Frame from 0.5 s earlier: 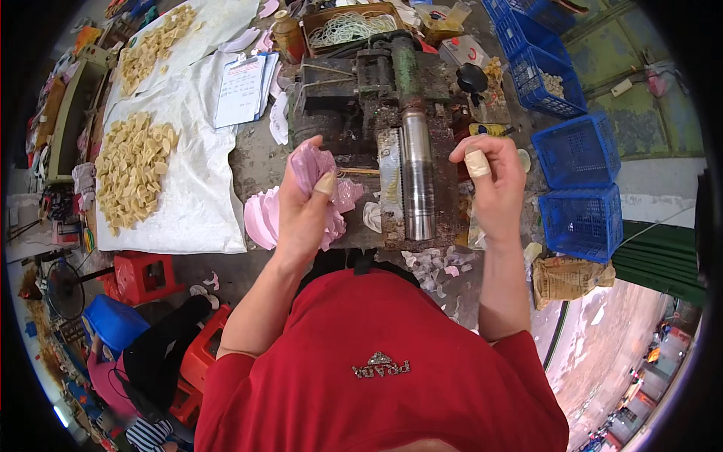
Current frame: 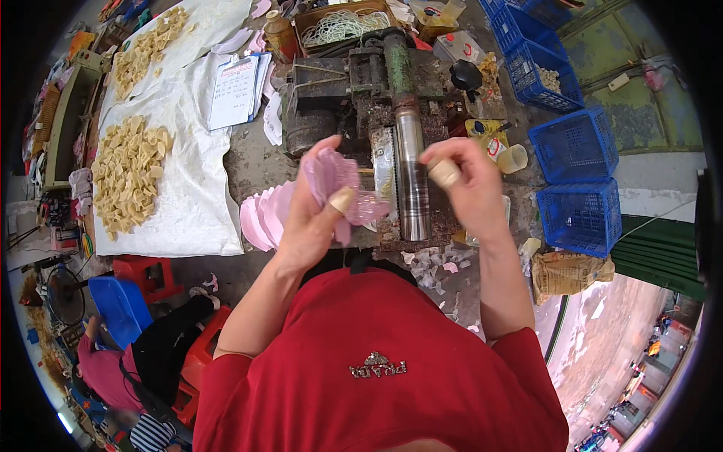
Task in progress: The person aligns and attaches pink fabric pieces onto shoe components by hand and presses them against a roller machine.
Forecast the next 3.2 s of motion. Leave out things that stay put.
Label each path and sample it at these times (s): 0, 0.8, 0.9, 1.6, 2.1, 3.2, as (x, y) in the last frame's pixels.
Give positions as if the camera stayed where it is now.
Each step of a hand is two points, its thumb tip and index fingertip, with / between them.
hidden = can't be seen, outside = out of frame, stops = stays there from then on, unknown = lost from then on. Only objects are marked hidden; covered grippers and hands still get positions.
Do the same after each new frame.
bunch of pink fabric pieces: (332, 180) (394, 203) (390, 199) (282, 201) (324, 182) (340, 179)
left hand: (353, 191)/(335, 143) (374, 222)/(392, 184) (372, 221)/(390, 184) (299, 219)/(292, 173) (348, 192)/(338, 144) (368, 190)/(352, 143)
right hand: (425, 168)/(429, 159) (446, 171)/(439, 160) (450, 167)/(445, 155) (419, 183)/(417, 168) (363, 193)/(366, 179) (376, 185)/(378, 176)

